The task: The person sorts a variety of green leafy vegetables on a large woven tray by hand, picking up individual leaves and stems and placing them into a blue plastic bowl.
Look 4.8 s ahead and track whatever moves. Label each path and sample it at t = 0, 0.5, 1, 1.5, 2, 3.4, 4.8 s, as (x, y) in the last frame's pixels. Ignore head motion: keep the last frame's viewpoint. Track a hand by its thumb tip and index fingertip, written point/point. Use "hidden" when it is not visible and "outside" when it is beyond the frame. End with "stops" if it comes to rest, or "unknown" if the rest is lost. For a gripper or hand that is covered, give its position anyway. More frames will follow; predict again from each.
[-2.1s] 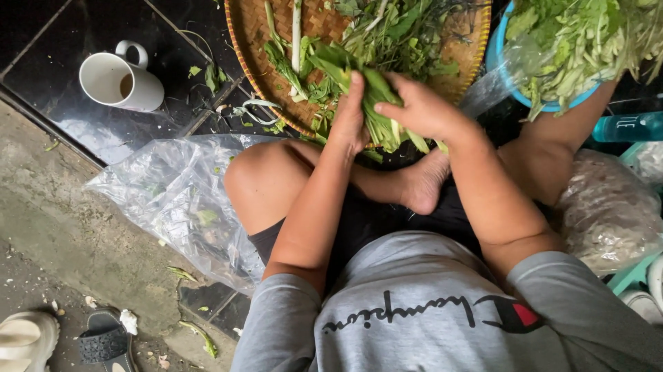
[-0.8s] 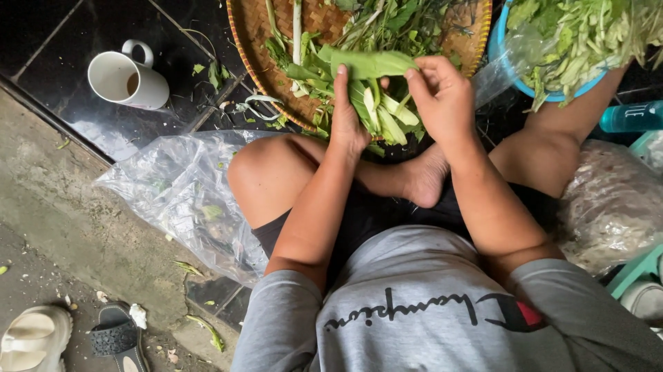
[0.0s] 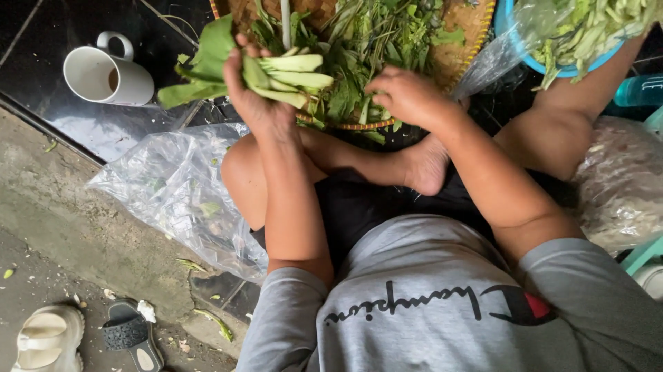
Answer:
bunch of bok choy leaves: (247, 74) (171, 113) (176, 101) (182, 97) (187, 100) (270, 180) (271, 175)
left hand: (236, 51)/(238, 44) (127, 98)/(150, 105) (158, 83)/(160, 90) (172, 76)/(176, 89) (187, 85)/(186, 65) (247, 173)/(238, 153) (268, 183)/(261, 183)
right hand: (376, 100)/(365, 91) (383, 65)/(384, 60) (360, 50)/(371, 52) outside outside (279, 196)/(278, 191) (293, 184)/(268, 176)

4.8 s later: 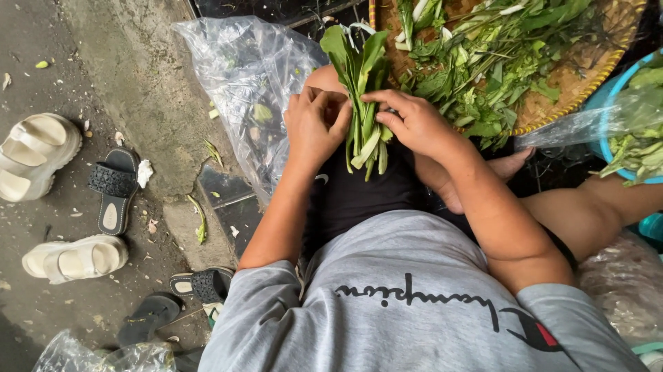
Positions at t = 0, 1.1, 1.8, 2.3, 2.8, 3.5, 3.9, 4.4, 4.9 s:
left hand: (351, 105)/(342, 102) (356, 130)/(360, 122) (371, 124)/(371, 112) (361, 115)/(360, 112) (362, 124)/(363, 118) (361, 129)/(363, 122) (353, 120)/(356, 112) (353, 115)/(347, 111) (353, 119)/(354, 126)
right hand: (375, 115)/(362, 94) (368, 116)/(355, 95) (363, 115)/(363, 86) (369, 121)/(373, 117) (359, 123)/(364, 115) (362, 120)/(360, 118) (365, 111)/(364, 109) (358, 121)/(362, 118) (361, 113)/(359, 116)

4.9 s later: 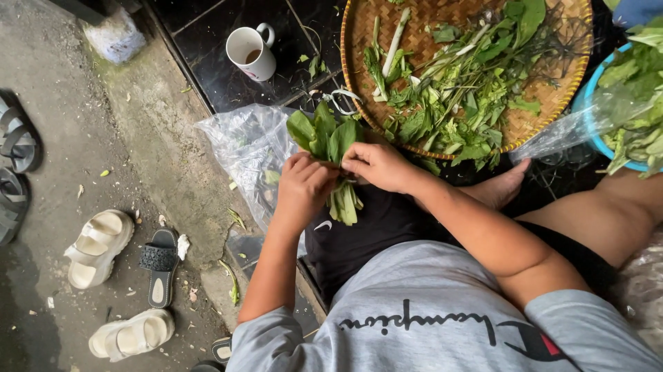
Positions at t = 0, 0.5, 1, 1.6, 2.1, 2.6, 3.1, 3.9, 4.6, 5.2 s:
left hand: (334, 170)/(336, 176) (337, 176)/(335, 181) (328, 177)/(326, 180) (339, 168)/(331, 167) (344, 174)/(346, 170) (337, 167)/(337, 163) (337, 167)/(314, 136) (335, 169)/(322, 150) (329, 168)/(329, 159) (337, 170)/(332, 172)

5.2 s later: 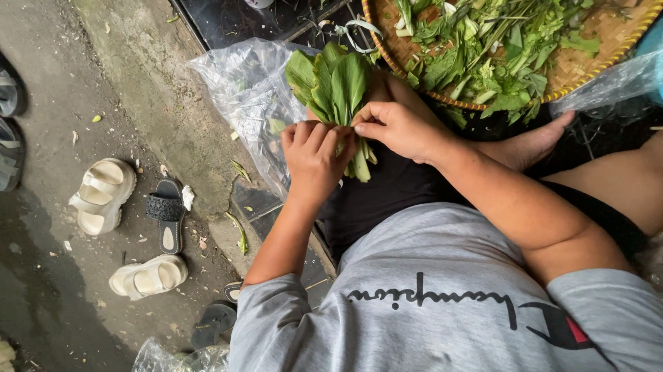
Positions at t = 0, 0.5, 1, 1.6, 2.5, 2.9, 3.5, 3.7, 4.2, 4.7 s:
bunch of bok choy leaves: (336, 105) (345, 106) (482, 73) outside outside outside stops
bunch of dark thin-stemmed greens: hidden hidden outside outside outside outside (564, 5) outside outside outside
thin dark twist tie: (349, 126) (351, 123) (417, 102) hidden hidden hidden hidden hidden hidden hidden
left hand: (351, 128)/(345, 131) (338, 137)/(333, 135) (405, 158)/(397, 115) (545, 140)/(551, 115) outside outside outside (473, 2)/(469, 4) outside outside
right hand: (354, 126)/(355, 129) (363, 130)/(364, 114) (412, 120)/(422, 97) outside outside outside/(509, 21) (548, 46)/(553, 30) (564, 31)/(572, 14) (457, 55)/(459, 41) outside

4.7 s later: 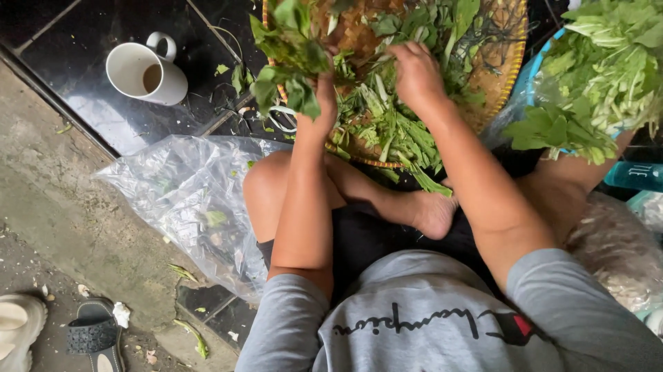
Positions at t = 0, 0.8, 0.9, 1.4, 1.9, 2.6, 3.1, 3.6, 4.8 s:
bunch of dark thin-stemmed greens: (295, 57) (309, 62) (325, 57) (337, 73) (329, 61) (379, 70) (337, 84) (369, 88) (328, 63)
left hand: (328, 54)/(339, 37) (332, 56)/(332, 49) (348, 61)/(351, 61) (344, 61)/(373, 78) (361, 72)/(353, 82) (400, 104)/(395, 103) (364, 87)/(362, 92) (354, 83)/(381, 107) (384, 89)/(359, 66)

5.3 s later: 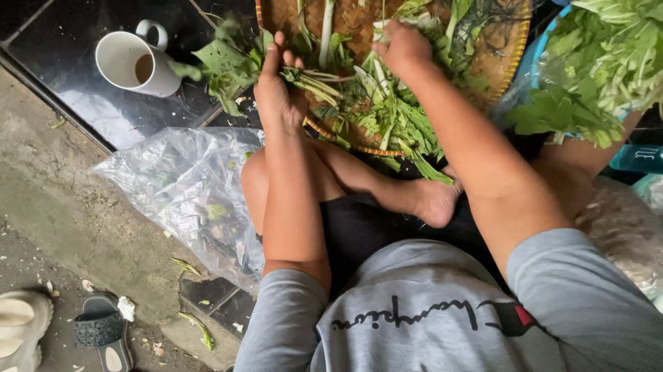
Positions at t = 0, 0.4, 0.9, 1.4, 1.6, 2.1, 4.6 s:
bunch of dark thin-stemmed greens: (254, 68) (293, 52) (269, 53) (282, 45) (303, 39) (283, 44) (342, 54)
left hand: (273, 44)/(280, 35) (310, 38)/(313, 43) (291, 40)/(292, 34) (312, 32)/(318, 39) (320, 42)/(324, 51) (302, 40)/(310, 53) (385, 77)/(356, 51)

